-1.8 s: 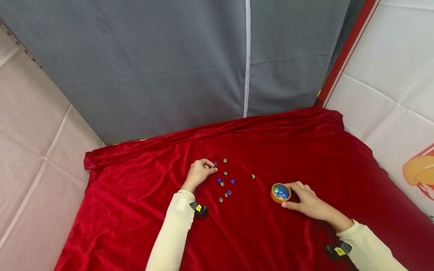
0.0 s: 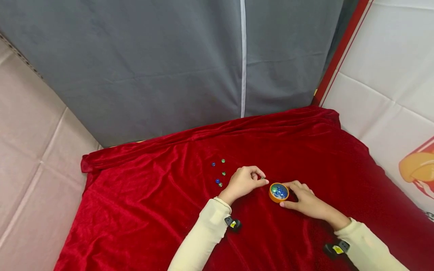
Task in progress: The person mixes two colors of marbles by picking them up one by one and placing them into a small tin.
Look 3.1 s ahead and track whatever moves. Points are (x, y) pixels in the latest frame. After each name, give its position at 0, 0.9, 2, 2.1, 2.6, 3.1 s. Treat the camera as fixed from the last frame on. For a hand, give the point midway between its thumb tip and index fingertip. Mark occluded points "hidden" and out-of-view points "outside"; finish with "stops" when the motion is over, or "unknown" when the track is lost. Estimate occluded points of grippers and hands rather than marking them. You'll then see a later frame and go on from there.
left hand: (267, 181) (276, 188) (246, 169) (243, 168) (225, 163) (215, 163)

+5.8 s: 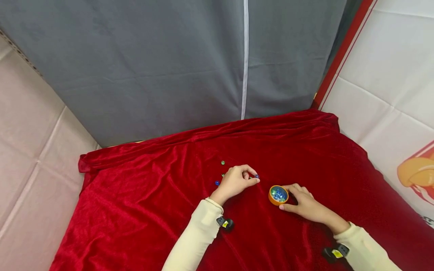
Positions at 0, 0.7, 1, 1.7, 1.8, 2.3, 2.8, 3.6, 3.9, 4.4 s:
blue glass marble: (257, 177) (272, 186) hidden hidden hidden hidden hidden hidden hidden hidden
left hand: (258, 180) (274, 190) (274, 190) (257, 181) (252, 179) (229, 175) (216, 179) (216, 184) stops

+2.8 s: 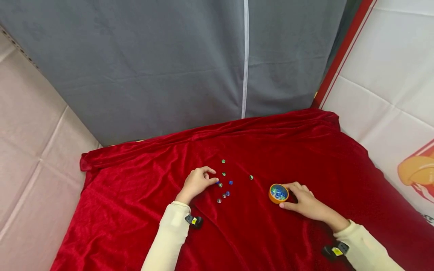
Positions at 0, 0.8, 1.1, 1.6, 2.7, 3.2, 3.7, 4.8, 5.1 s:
blue glass marble: (218, 182) (218, 182) (218, 182) (218, 182) (234, 175) (257, 180) (273, 188) hidden hidden
left hand: (217, 178) (217, 183) (217, 183) (217, 183) (234, 178) (258, 183) (274, 190) (262, 183) (254, 178)

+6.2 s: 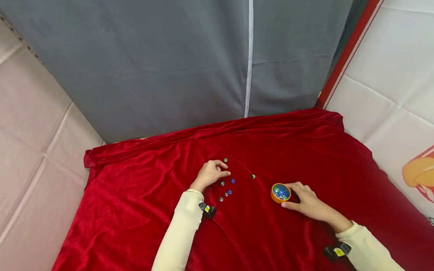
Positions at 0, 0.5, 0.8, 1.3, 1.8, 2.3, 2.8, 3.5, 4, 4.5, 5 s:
green glass marble: (226, 173) (226, 173) (226, 173) (226, 173) (227, 172) (234, 170) (256, 175) (277, 188) (279, 193) hidden hidden
left hand: (228, 172) (228, 174) (227, 174) (226, 175) (228, 174) (235, 173) (257, 178) (279, 191) (282, 198) (279, 193) (269, 188)

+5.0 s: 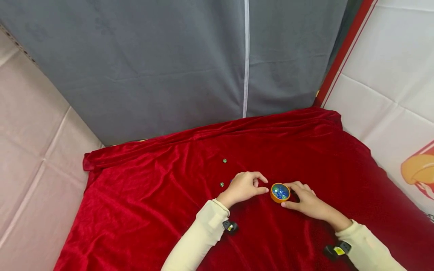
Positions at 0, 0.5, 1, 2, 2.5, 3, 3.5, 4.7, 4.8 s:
green glass marble: (222, 184) (222, 184) (222, 184) (222, 184) (222, 184) (222, 184) (222, 185) (229, 179) (232, 178)
left hand: (268, 188) (255, 183) (240, 179) (224, 180) (222, 184) (222, 187) (222, 188) (229, 182) (233, 181)

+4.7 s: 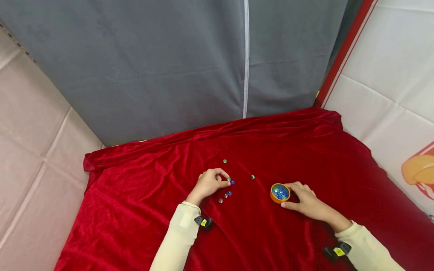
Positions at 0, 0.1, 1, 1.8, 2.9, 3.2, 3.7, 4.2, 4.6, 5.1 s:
green glass marble: (229, 180) (232, 179) (269, 184) hidden hidden hidden hidden hidden hidden hidden
left hand: (229, 182) (233, 181) (270, 187) (275, 190) (249, 190) (240, 192) (228, 195) (222, 200) (219, 203) (221, 204)

